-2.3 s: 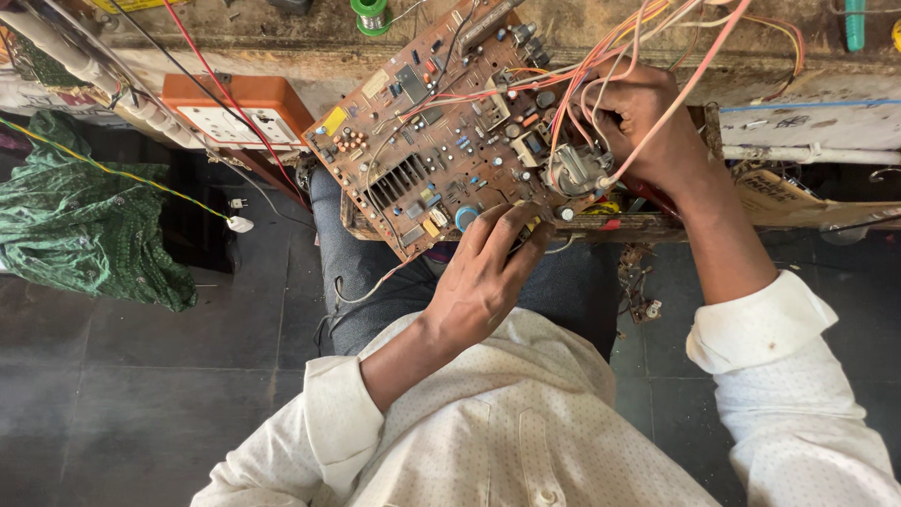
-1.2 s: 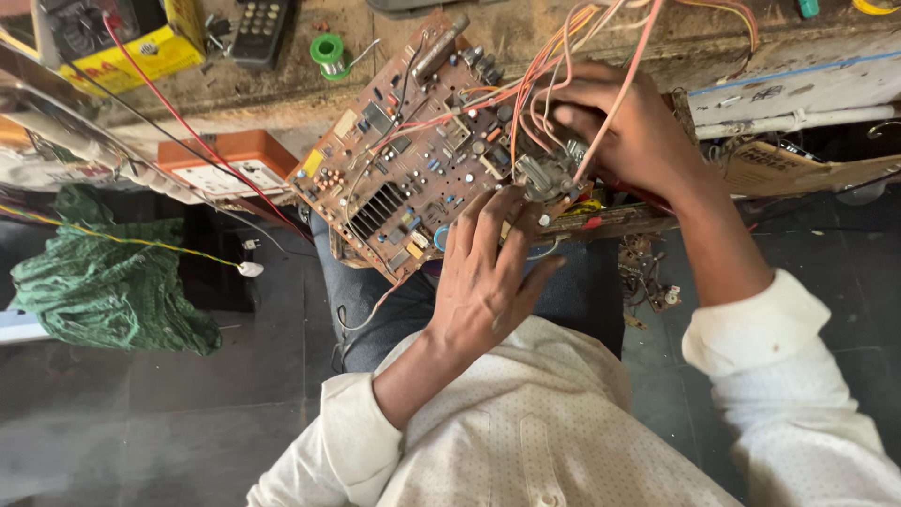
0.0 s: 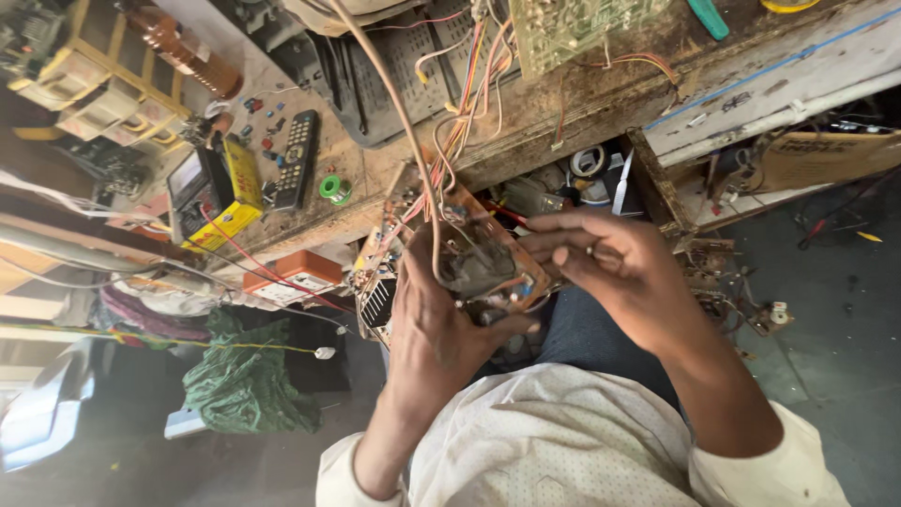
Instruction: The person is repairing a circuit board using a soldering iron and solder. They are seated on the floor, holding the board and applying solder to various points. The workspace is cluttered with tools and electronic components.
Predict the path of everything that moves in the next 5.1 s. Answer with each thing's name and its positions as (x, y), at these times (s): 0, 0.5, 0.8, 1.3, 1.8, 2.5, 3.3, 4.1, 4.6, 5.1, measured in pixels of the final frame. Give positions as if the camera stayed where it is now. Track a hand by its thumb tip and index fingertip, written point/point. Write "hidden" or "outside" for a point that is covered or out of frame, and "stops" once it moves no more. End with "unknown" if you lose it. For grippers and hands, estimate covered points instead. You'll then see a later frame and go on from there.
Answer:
brown and green circuit board: (443, 261) (436, 300) (445, 284) (434, 259) (453, 230) (425, 227) (421, 229) (408, 218) (458, 220) (421, 230)
left hand: (533, 325)/(434, 224) (479, 394)/(394, 233) (422, 454)/(368, 230) (312, 401)/(338, 223) (290, 267)/(220, 212) (354, 231)/(357, 190) (352, 233)/(364, 197) (346, 205)/(363, 173) (393, 200)/(408, 170) (371, 205)/(382, 172)
right hand: (553, 259)/(532, 226) (547, 298)/(534, 232) (489, 251)/(520, 147) (495, 240)/(557, 164) (480, 225)/(551, 165) (454, 211)/(530, 143) (452, 212)/(529, 150) (660, 79)/(703, 48) outside unknown

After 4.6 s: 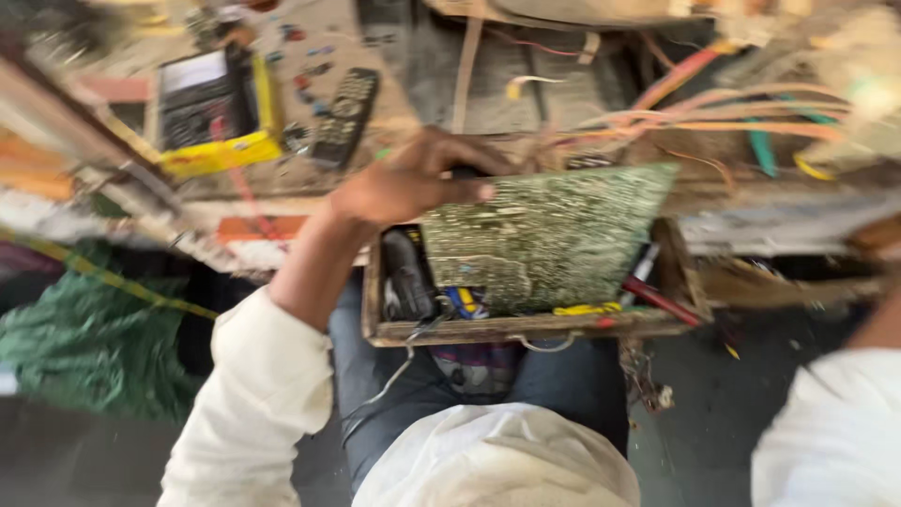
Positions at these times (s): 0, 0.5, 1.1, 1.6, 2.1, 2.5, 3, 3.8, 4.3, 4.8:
brown and green circuit board: (542, 237) (509, 234) (503, 239) (499, 241) (494, 241) (495, 242) stops
black-handled soldering iron: hidden hidden hidden (585, 269) (569, 258) (573, 259) (573, 260) (565, 266) (561, 266) (553, 266)
left hand: (489, 197)/(506, 175) (466, 194)/(488, 168) (463, 198)/(483, 171) stops

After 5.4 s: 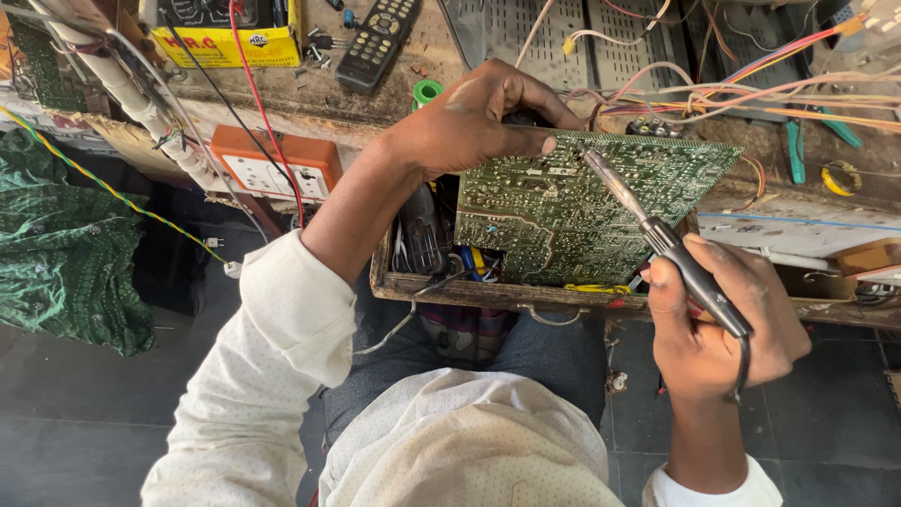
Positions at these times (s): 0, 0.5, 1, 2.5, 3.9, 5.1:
brown and green circuit board: (584, 207) (583, 208) (583, 204) (588, 205) (591, 206) (643, 291)
black-handled soldering iron: (664, 241) (661, 243) (655, 242) (669, 236) (726, 259) (773, 273)
left hand: (552, 151)/(580, 124) (552, 151)/(580, 123) (551, 149)/(578, 123) (552, 150)/(580, 127) (560, 156)/(590, 131) (609, 287)/(627, 273)
right hand: (663, 260)/(699, 242) (659, 263)/(697, 247) (650, 256)/(691, 241) (675, 259)/(706, 240) (759, 295)/(763, 272) (726, 330)/(761, 308)

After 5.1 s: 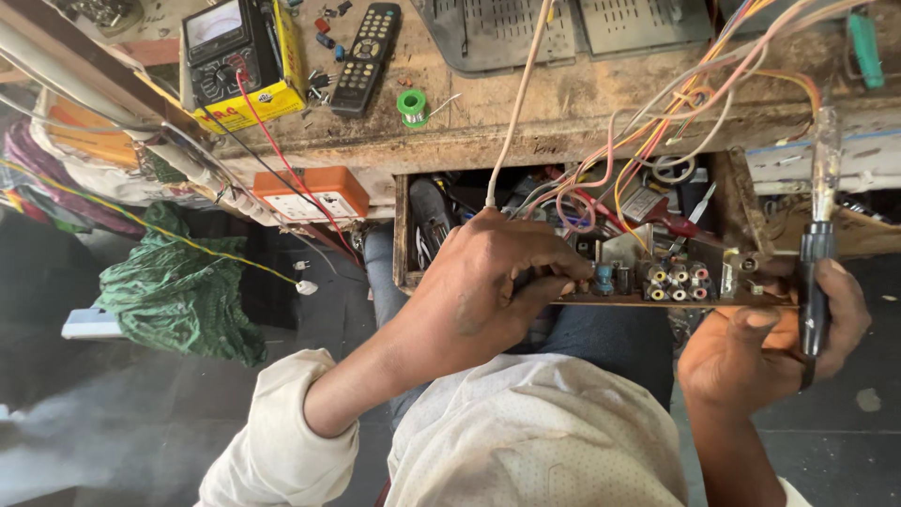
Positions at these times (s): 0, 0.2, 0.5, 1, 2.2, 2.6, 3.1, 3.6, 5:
brown and green circuit board: (626, 284) (623, 290) (623, 291) (612, 290) (615, 292) (615, 291) (618, 291) (623, 292) (605, 278)
black-handled soldering iron: (819, 232) (807, 244) (799, 245) (779, 242) (778, 246) (780, 243) (786, 238) (789, 237) (811, 215)
left hand: (561, 292)/(578, 274) (569, 295)/(586, 278) (572, 296)/(589, 280) (565, 291)/(579, 277) (561, 290)/(576, 279) (558, 290)/(578, 274) (559, 295)/(580, 278) (566, 293)/(582, 280) (458, 220)/(447, 218)
right hand: (755, 315)/(817, 278) (742, 321)/(800, 290) (735, 335)/(791, 300) (720, 326)/(781, 292) (719, 329)/(780, 295) (719, 328)/(781, 294) (727, 326)/(782, 294) (730, 328)/(782, 292) (768, 285)/(823, 217)

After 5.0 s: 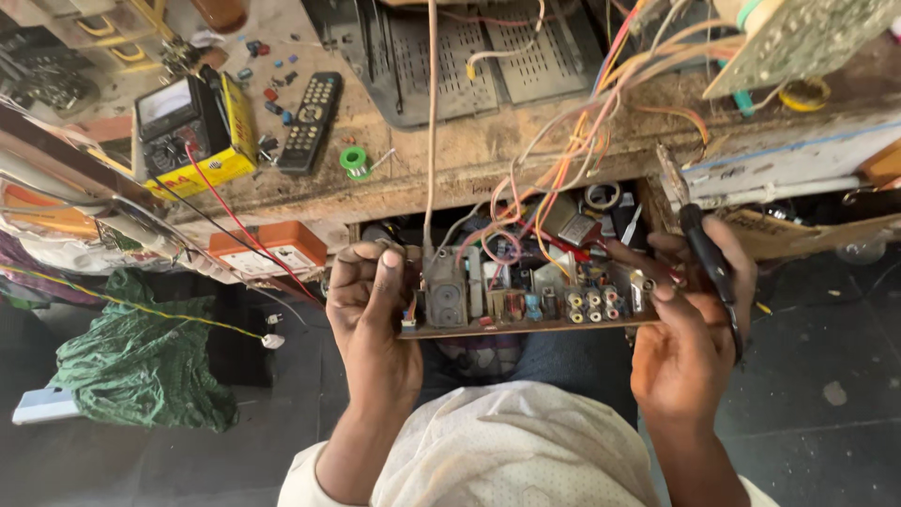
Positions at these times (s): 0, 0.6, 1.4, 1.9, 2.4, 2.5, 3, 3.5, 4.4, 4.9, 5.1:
brown and green circuit board: (528, 299) (519, 237) (496, 203) stops
black-handled soldering iron: (695, 225) (748, 163) (706, 259) (654, 351) (654, 343) (655, 343) (664, 342) (741, 361) (703, 340) stops
small black electronic component: hidden hidden hidden (576, 357) (610, 374) (611, 373) (617, 373) (602, 351) stops
left hand: (392, 257)/(383, 256) (379, 245)/(362, 243) (379, 291)/(368, 296) (567, 353)/(556, 351) (597, 368)/(588, 363) (597, 366)/(588, 361) (601, 372)/(596, 361) (585, 353)/(583, 343) stops
right hand: (669, 290)/(708, 226) (670, 249)/(762, 166) (675, 308)/(720, 288) (630, 401)/(642, 386) (615, 387)/(653, 377) (620, 384)/(659, 373) (629, 382)/(667, 369) (811, 418)/(780, 370) (784, 330)/(722, 329) (782, 329)/(718, 332) (778, 324)/(714, 329)

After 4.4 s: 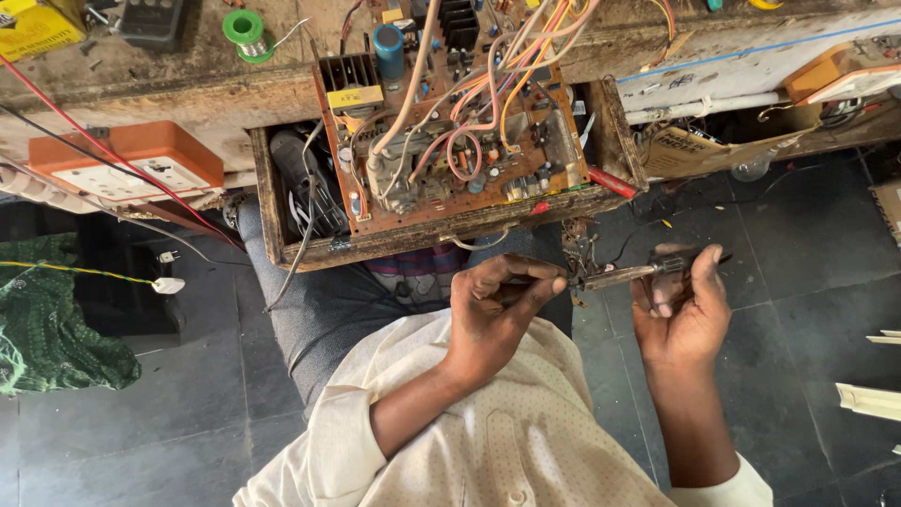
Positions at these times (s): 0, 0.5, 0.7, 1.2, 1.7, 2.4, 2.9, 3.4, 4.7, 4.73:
black-handled soldering iron: (652, 268) (654, 267) (650, 267) (630, 266) (629, 266) (758, 223) outside hidden hidden hidden
wooden tool drawer: (448, 176) (448, 176) (448, 176) (448, 176) (448, 176) (448, 176) (448, 176) (474, 191) (474, 218) (474, 218)
red-handled paintbrush: (597, 175) (597, 175) (597, 175) (597, 175) (597, 175) (597, 175) (597, 175) (597, 175) (596, 228) (581, 236)
left hand: (557, 285)/(555, 275) (556, 284)/(555, 277) (557, 286)/(555, 279) (551, 281)/(549, 271) (552, 280)/(549, 273) (554, 281)/(551, 273) (450, 288)/(479, 250) (447, 274)/(470, 243) (430, 313)/(426, 301) (432, 314)/(429, 301)
right hand: (726, 254)/(671, 256) (723, 253)/(668, 259) (719, 249)/(662, 256) (684, 243)/(640, 259) (683, 242)/(638, 257) (849, 234)/(784, 235) outside (879, 53)/(886, 67) (587, 239)/(592, 223) (578, 247)/(580, 232)

